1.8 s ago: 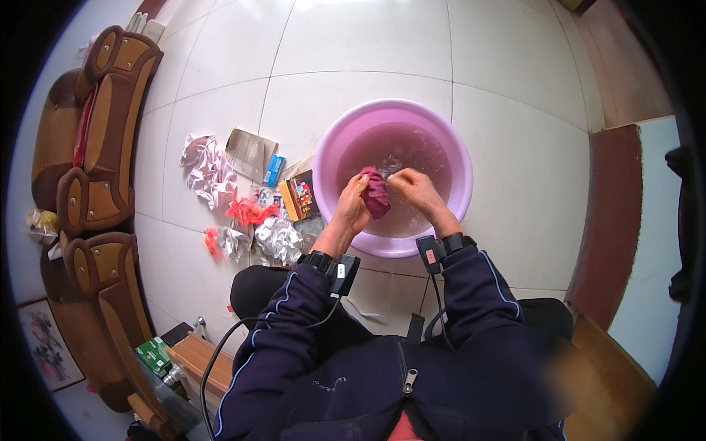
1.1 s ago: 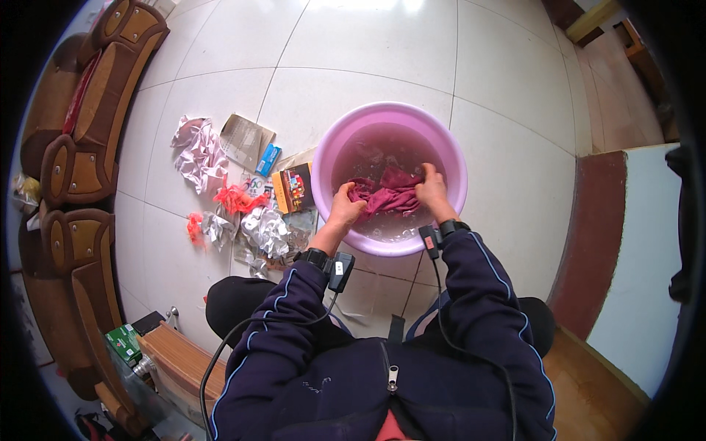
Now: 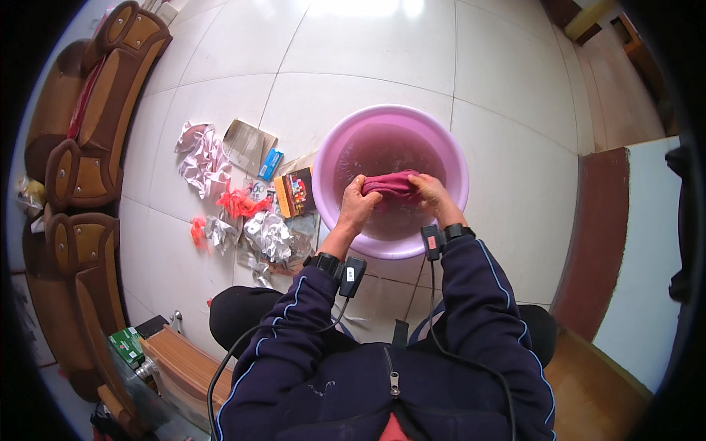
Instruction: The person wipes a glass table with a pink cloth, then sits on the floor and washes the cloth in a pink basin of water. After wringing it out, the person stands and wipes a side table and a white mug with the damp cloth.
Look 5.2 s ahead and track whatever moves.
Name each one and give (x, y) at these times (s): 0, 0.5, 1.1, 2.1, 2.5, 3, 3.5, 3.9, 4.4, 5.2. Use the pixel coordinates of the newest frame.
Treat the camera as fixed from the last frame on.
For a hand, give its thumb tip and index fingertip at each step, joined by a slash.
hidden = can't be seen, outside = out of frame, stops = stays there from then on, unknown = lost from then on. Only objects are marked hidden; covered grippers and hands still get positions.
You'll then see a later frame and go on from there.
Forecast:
dark pink cloth: (390, 185) (372, 198) (375, 182) (390, 198) (364, 201) (366, 181) (385, 202) (365, 183) (367, 190) (365, 183)
left hand: (377, 195)/(376, 188) (361, 174)/(367, 177) (375, 180)/(381, 179) (374, 181)/(380, 182) (358, 182)/(375, 191) (368, 182)/(374, 179) (373, 189)/(381, 196) (354, 179)/(369, 184) (363, 180)/(374, 185) (352, 180)/(367, 183)
right hand: (408, 171)/(403, 175) (374, 181)/(375, 179) (382, 188)/(387, 182) (403, 177)/(406, 174) (369, 194)/(370, 193) (368, 187)/(374, 181) (403, 188)/(409, 187) (358, 193)/(365, 192) (371, 189)/(374, 187) (359, 192)/(362, 188)

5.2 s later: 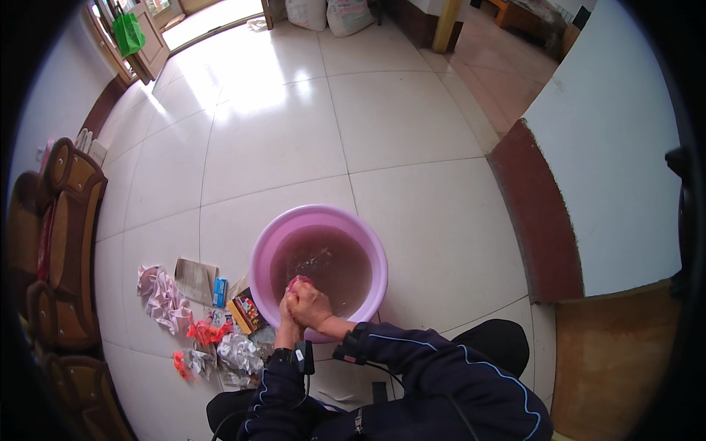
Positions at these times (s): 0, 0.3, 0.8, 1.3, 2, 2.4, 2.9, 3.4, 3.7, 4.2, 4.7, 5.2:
dark pink cloth: (298, 283) (294, 285) (309, 289) (332, 287) (299, 287) (324, 282) (298, 291) (298, 284) (325, 285) (301, 285) (309, 284) (321, 297)
left hand: (288, 284)/(302, 282) (294, 283)/(302, 281) (290, 273)/(299, 274) (307, 288)/(306, 291) (297, 283)/(304, 281) (308, 283)/(299, 280) (285, 285)/(306, 284) (295, 280)/(303, 278) (302, 284)/(306, 282) (298, 283)/(307, 281) (300, 282)/(309, 280) (304, 288)/(317, 289)
right hand: (293, 293)/(296, 288) (302, 284)/(305, 281) (311, 277)/(310, 269) (331, 285)/(333, 277) (302, 288)/(305, 284) (338, 265)/(342, 258) (294, 300)/(301, 298) (301, 292)/(305, 287) (340, 262)/(345, 257) (300, 297)/(307, 294) (312, 289)/(310, 282) (322, 289)/(320, 287)

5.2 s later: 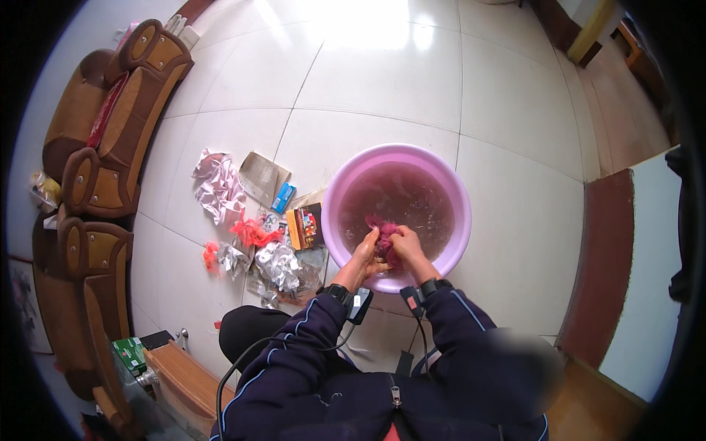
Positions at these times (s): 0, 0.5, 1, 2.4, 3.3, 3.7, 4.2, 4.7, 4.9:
dark pink cloth: (386, 241) (390, 242) (397, 235) (398, 233) (371, 223) (394, 235) (367, 232) (370, 227) (387, 240)
left hand: (374, 227)/(384, 232) (384, 223)/(391, 222) (381, 222)/(387, 220) (378, 223)/(379, 219) (369, 218)/(374, 217) (375, 224)/(378, 222) (363, 216)/(377, 221) (368, 215)/(375, 219) (379, 221)/(386, 221)
right hand: (391, 235)/(388, 231) (399, 214)/(401, 215) (418, 215)/(421, 214) (420, 218)/(424, 217) (377, 228)/(380, 222) (414, 219)/(422, 217) (367, 237)/(371, 230) (373, 236)/(374, 229) (396, 220)/(399, 216)

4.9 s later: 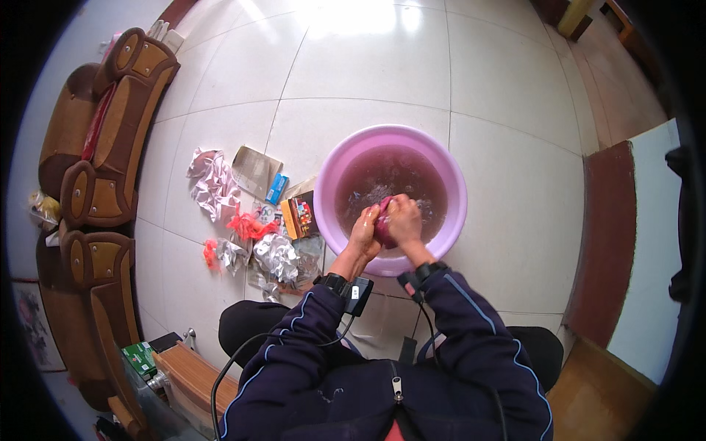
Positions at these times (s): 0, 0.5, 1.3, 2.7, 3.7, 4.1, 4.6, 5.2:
dark pink cloth: (383, 223) (380, 208) (382, 222) (388, 205) (406, 193) (382, 208) (391, 210) (392, 214)
left hand: (374, 205)/(380, 204) (366, 209)/(378, 213) (374, 204)/(382, 204) (372, 205)/(374, 201) (372, 212)/(369, 204) (354, 189)/(353, 187) (375, 210)/(373, 207) (399, 219)/(398, 203)
right hand: (390, 202)/(393, 198) (373, 218)/(376, 218) (391, 200)/(394, 202) (403, 198)/(404, 191) (431, 181)/(435, 170) (401, 222)/(398, 215) (412, 207)/(410, 188) (389, 199)/(390, 189)

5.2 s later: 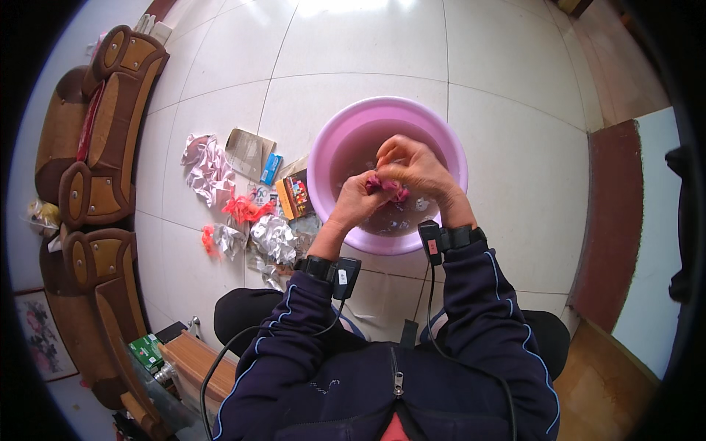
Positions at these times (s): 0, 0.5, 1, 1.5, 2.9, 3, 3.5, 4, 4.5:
dark pink cloth: (388, 190) (373, 190) (385, 195) (383, 196) (386, 183) (380, 186) (370, 189) (372, 185) (371, 181)
left hand: (396, 195)/(394, 177) (350, 168)/(351, 159) (361, 182)/(363, 184) (370, 179)/(380, 183) (366, 181)/(377, 185) (362, 178)/(379, 185) (367, 179)/(370, 179) (366, 174)/(373, 178) (353, 166)/(362, 163)
right hand: (384, 174)/(384, 164) (394, 164)/(382, 180) (387, 190)/(381, 180) (386, 171)/(392, 172) (385, 186)/(385, 182) (376, 189)/(374, 185) (374, 183)/(379, 180) (364, 188)/(371, 186) (373, 190)/(374, 172)

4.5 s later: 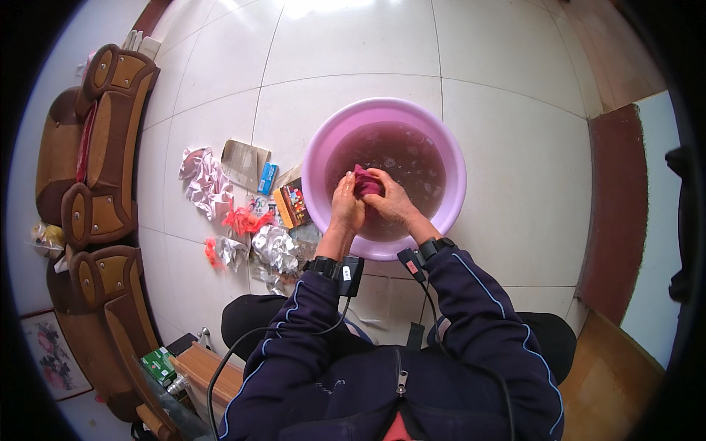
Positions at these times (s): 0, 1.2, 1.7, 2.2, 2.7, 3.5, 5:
dark pink cloth: (367, 185) (380, 200) (359, 202) (361, 190) (363, 189) (380, 194) (391, 188)
left hand: (348, 172)/(357, 168) (364, 182)/(369, 184) (346, 180)/(357, 183) (353, 182)/(360, 186) (346, 181)/(360, 184) (356, 181)/(359, 178) (348, 185)/(341, 182)
right hand: (370, 195)/(370, 176) (391, 180)/(393, 177) (344, 206)/(349, 200) (357, 196)/(362, 190) (362, 199)/(360, 193) (389, 172)/(400, 166) (403, 200)/(414, 181)

